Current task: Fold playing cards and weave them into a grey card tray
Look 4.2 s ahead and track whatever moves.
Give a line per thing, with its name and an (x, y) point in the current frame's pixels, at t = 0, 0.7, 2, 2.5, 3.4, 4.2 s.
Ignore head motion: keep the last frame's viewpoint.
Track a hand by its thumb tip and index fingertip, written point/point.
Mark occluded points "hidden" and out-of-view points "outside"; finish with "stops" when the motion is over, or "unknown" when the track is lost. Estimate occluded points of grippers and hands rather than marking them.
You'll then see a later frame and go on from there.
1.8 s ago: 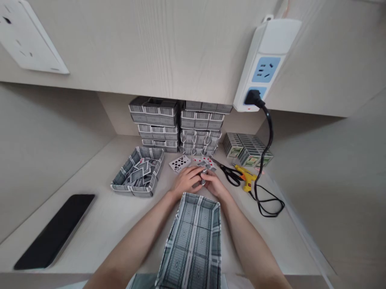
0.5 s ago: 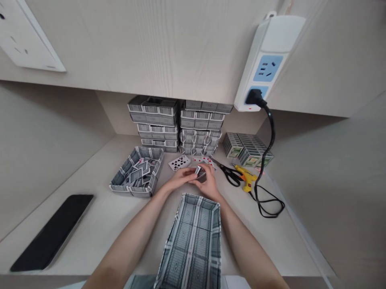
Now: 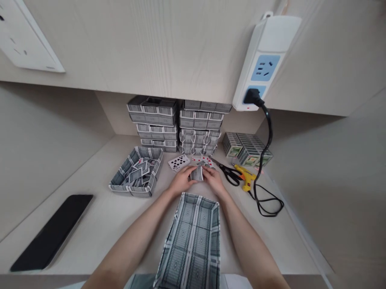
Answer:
folded grey-backed card square: (197, 173) (196, 173) (194, 174) (192, 179) (188, 182) (188, 182)
black spades playing card: (179, 162) (179, 162) (179, 162) (179, 162) (183, 164) (202, 165)
left hand: (197, 182)/(198, 168) (193, 179)/(197, 167) (195, 174)/(192, 174) (187, 170)/(186, 168) (179, 168)/(179, 164) (188, 172)/(191, 164)
right hand: (203, 170)/(200, 166) (200, 174)/(202, 173) (199, 174)/(197, 173) (197, 176)/(197, 180) (201, 171)/(197, 176) (208, 167)/(205, 172)

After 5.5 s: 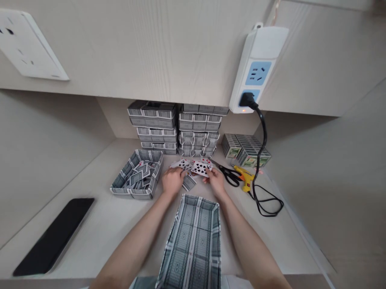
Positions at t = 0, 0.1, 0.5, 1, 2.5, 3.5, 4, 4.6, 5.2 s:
second black spades playing card: (183, 165) (182, 165) (196, 170) (197, 172) (194, 177) (194, 177) (195, 177) (195, 179) (195, 181)
left hand: (185, 172)/(183, 171) (183, 171)/(182, 168) (193, 176)/(196, 168) (196, 178)/(198, 169) (190, 172)/(189, 172) (190, 172)/(188, 176) (188, 172)/(189, 177) (194, 175)/(193, 180) (193, 174)/(188, 182)

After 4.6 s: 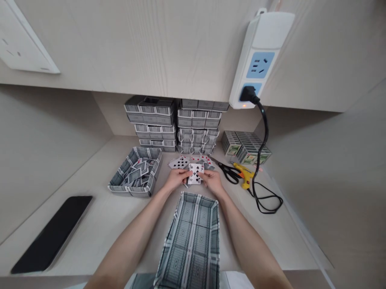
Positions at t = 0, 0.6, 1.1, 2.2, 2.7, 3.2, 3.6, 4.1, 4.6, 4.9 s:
left hand: (193, 173)/(192, 177) (192, 171)/(188, 180) (190, 170)/(189, 180) (192, 172)/(191, 178) (197, 176)/(195, 183) (195, 171)/(192, 179) (196, 173)/(194, 182) (194, 171)/(191, 179) (194, 171)/(190, 165) (194, 172)/(192, 168)
right hand: (199, 174)/(199, 178) (199, 174)/(201, 178) (197, 176)/(199, 179) (202, 171)/(200, 173) (202, 174)/(200, 174) (205, 165)/(196, 166) (203, 167)/(198, 173) (201, 169)/(196, 172) (197, 172)/(194, 173) (199, 171)/(197, 170)

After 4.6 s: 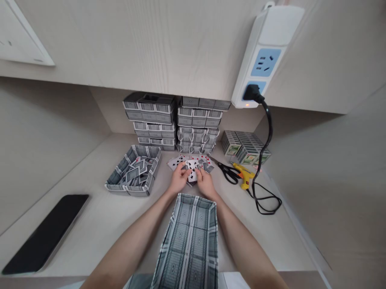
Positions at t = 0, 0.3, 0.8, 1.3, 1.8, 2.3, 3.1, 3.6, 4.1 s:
right hand: (197, 171)/(193, 173) (198, 171)/(197, 170) (196, 170)/(193, 164) (195, 170)/(192, 165) (198, 170)/(196, 168) (198, 170)/(197, 169) (199, 170)/(198, 168) stops

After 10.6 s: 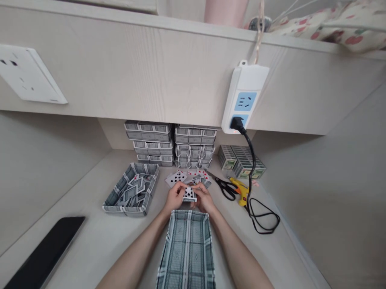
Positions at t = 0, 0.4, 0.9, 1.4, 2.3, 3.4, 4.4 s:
black spades playing card: (189, 194) (189, 196) (188, 197) (189, 199) (191, 193) (192, 191) (194, 187)
second black spades playing card: (189, 195) (189, 197) (188, 197) (189, 200) (191, 194) (192, 192) (194, 187)
left hand: (186, 188)/(187, 190) (186, 191)/(189, 192) (186, 188)/(185, 193) (188, 190)/(186, 198) (187, 189)/(189, 187) (188, 191)/(188, 186) (191, 194)/(185, 198)
right hand: (194, 190)/(194, 189) (195, 187)/(190, 191) (190, 190)/(187, 192) (189, 192)/(190, 197) (196, 187)/(188, 187) (196, 187)/(192, 186) (203, 183)/(198, 182)

